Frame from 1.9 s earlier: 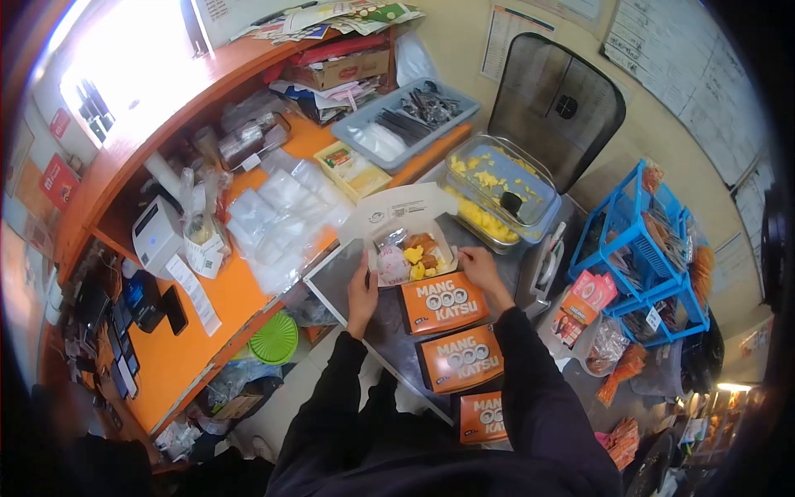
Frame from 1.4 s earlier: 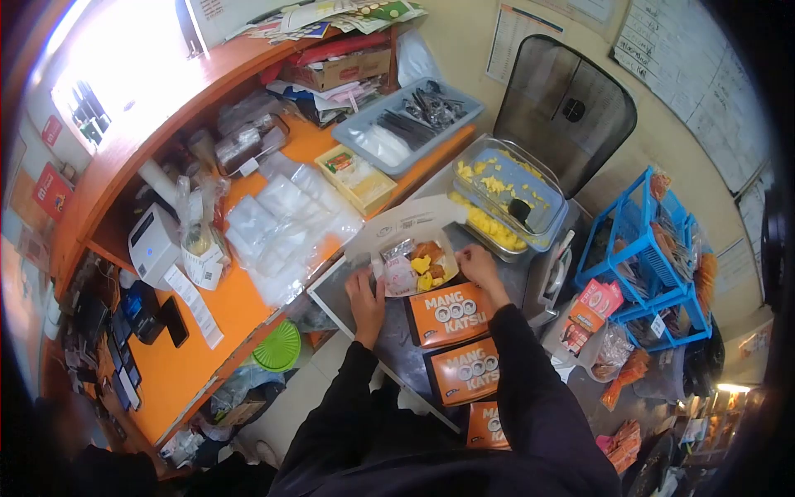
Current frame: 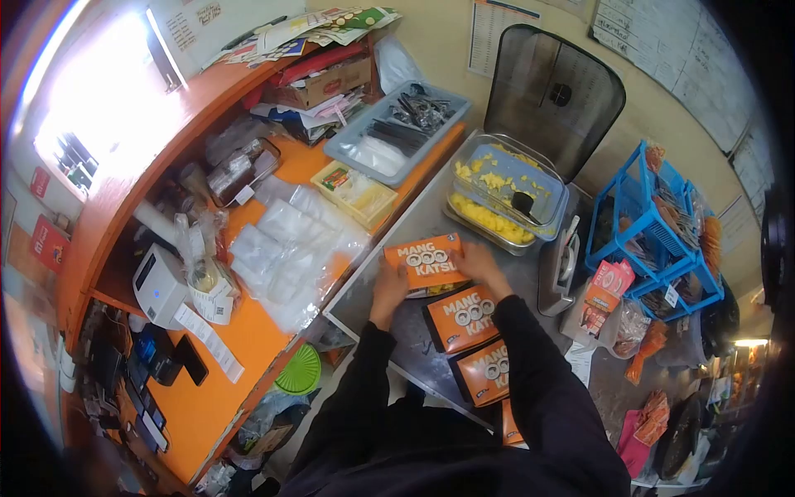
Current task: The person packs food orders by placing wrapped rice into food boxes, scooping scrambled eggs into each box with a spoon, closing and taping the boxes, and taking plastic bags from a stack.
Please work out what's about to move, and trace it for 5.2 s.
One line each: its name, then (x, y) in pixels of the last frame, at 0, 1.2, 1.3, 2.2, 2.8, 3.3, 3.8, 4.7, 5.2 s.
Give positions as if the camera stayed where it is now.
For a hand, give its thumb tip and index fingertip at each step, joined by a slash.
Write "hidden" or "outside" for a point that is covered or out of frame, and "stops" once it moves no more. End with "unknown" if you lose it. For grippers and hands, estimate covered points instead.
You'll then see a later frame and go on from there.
white label strip: (210, 342) (210, 342) (210, 342) (210, 342) (210, 342) (210, 342) (212, 345) (188, 320) (260, 331)
left hand: (404, 262)/(385, 258) (414, 282)/(418, 256) (412, 283)/(418, 257) (412, 286)/(421, 265) (419, 290)/(423, 268) (182, 330)/(180, 333) (177, 313)/(181, 311) (158, 315)/(170, 309) (242, 329)/(247, 327)
right hand: (447, 252)/(460, 238) (462, 278)/(452, 263) (460, 281)/(451, 263) (460, 280)/(453, 264) (459, 276)/(446, 270) (254, 338)/(259, 338) (206, 336)/(210, 334) (180, 334)/(178, 317) (246, 345)/(232, 332)

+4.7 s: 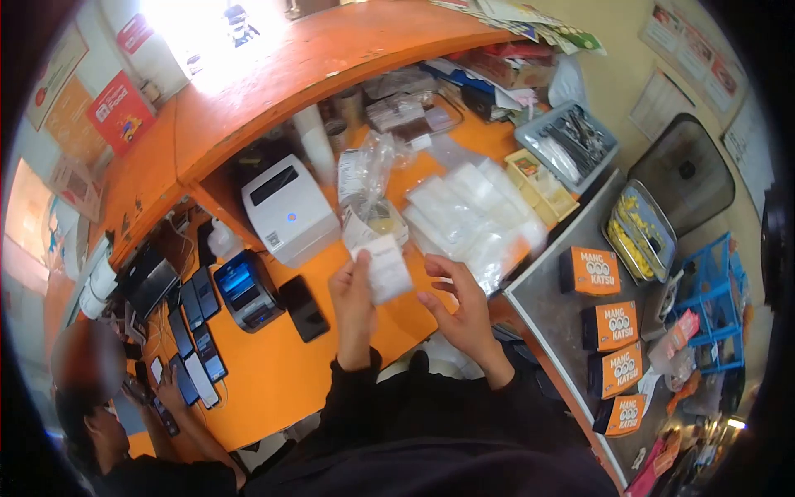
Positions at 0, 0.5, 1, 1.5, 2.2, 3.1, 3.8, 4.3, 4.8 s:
white label strip: (384, 267) (511, 300) (540, 284) (528, 282) (531, 274) (593, 290) (598, 319) (584, 359) (575, 356)
small white sticker label: hidden hidden (601, 324) (596, 293) (576, 281) (583, 279) stops
small white sticker label: hidden hidden hidden hidden hidden hidden (612, 354) (619, 366) (594, 350)
left hand: (361, 251)/(376, 247) (529, 297)/(529, 295) (556, 256)/(559, 246) (582, 286)/(588, 279) (575, 281)/(588, 272) (600, 299)/(600, 293) (618, 309)/(622, 304) (593, 361)/(608, 342) (592, 353)/(596, 347)
right hand: (424, 288)/(430, 265) (543, 315)/(549, 299) (613, 329)/(617, 323) (602, 295)/(599, 298) (575, 288)/(568, 290) (604, 316)/(616, 304) (623, 373)/(621, 368) (624, 372)/(621, 371) (600, 351)/(598, 359)

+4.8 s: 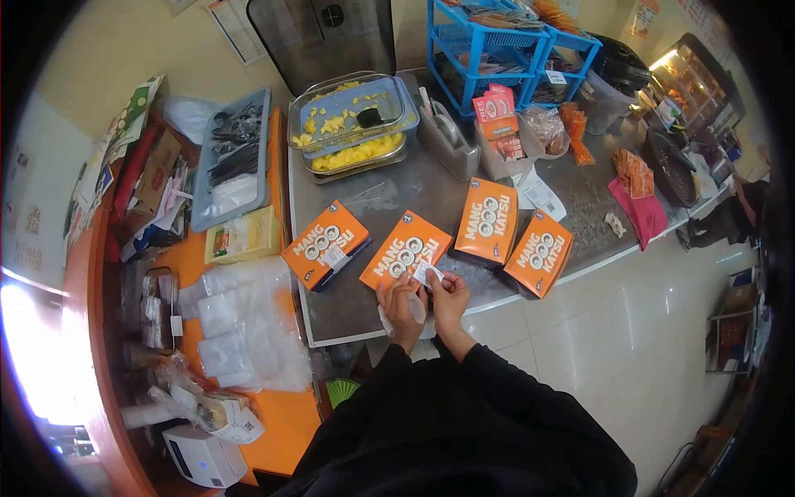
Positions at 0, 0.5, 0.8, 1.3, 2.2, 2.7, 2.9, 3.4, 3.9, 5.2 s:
orange Mang Katsu food box: (406, 253) (404, 252) (393, 260) (309, 233) (325, 232) stops
orange Mang Katsu food box: (487, 221) (487, 221) (487, 221) (487, 221) (487, 221) (487, 221) (487, 221) (463, 215) (446, 215) (445, 217)
white label strip: (411, 313) (414, 309) (401, 318) (328, 301) (368, 251) (412, 254) (411, 262) (391, 243) stops
small white sticker label: (427, 273) (423, 277) (408, 274) (320, 247) stops
small white sticker label: hidden hidden hidden hidden hidden hidden (511, 242) (543, 217) (498, 186) (458, 235)
left hand: (421, 291)/(414, 287) (419, 298)/(419, 280) (407, 299)/(398, 287) (307, 277)/(299, 261) (375, 270)/(378, 258) (421, 251)/(418, 245) (419, 219)/(393, 193) (493, 234)/(501, 202) (468, 241)/(476, 212) (453, 249)/(453, 227)
right hand: (430, 272)/(441, 273) (427, 290)/(422, 271) (437, 258)/(408, 218) (355, 242)/(331, 200) (396, 282)/(386, 265) (454, 288)/(454, 277) (527, 250)/(524, 244) (552, 228)/(548, 223) (494, 212)/(507, 193) (465, 243)/(468, 247)

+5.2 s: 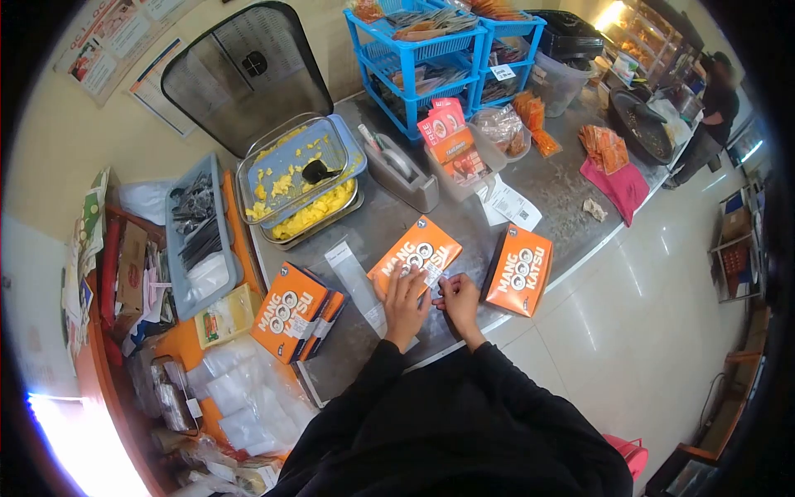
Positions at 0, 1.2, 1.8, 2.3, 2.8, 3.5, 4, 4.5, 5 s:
orange Mang Katsu food box: (415, 258) (269, 295) (281, 305) stops
orange Mang Katsu food box: (519, 270) (445, 274) (445, 275) (445, 275) (445, 275) (449, 269) (449, 269) (441, 275) (371, 316)
white label strip: (359, 288) (359, 288) (377, 304) (377, 340) (390, 327) (336, 230) stops
small white sticker label: (432, 273) hidden hidden (288, 323) stops
small white sticker label: hidden hidden hidden hidden hidden (467, 290) (465, 284) (458, 286) (397, 320)
left hand: (429, 292)/(425, 272) (288, 324)/(269, 282) (304, 320)/(294, 289) (374, 328)/(379, 321) (389, 301)/(380, 290) (461, 297)/(451, 270) (459, 305)/(459, 274) (433, 306)/(399, 294) (378, 352)/(330, 344)
right hand: (442, 279)/(445, 282) (449, 289)/(471, 257) (389, 328)/(381, 304) (391, 343)/(384, 329) (414, 345)/(413, 337) (472, 288)/(479, 292) (467, 289)/(476, 290) (474, 265)/(479, 252) (415, 281)/(414, 268)

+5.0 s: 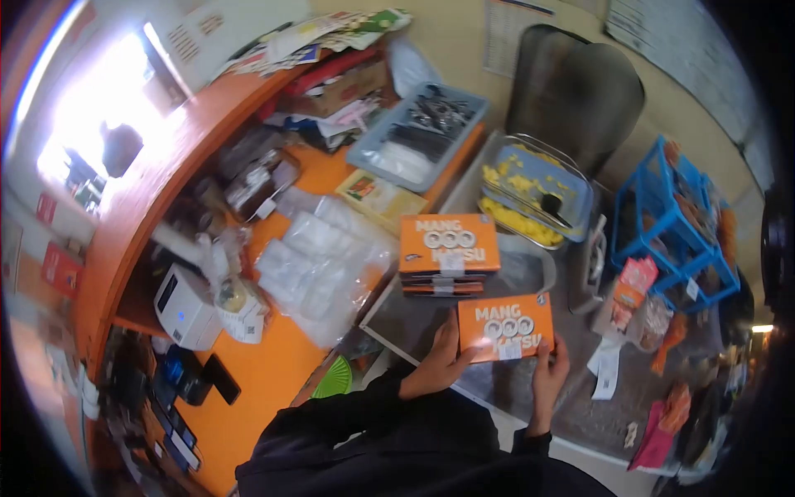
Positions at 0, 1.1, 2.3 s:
orange Mang Katsu food box: (506, 327) (470, 311) (470, 311)
small white sticker label: (509, 348) (475, 329) hidden
bunch of clear plastic bags: (323, 263) (308, 247) (231, 142)
left hand: (474, 350)/(454, 309) (297, 271)/(295, 274) (200, 180)/(200, 185)
right hand: (546, 340)/(548, 332) (364, 252)/(356, 245) (233, 61)/(238, 59)

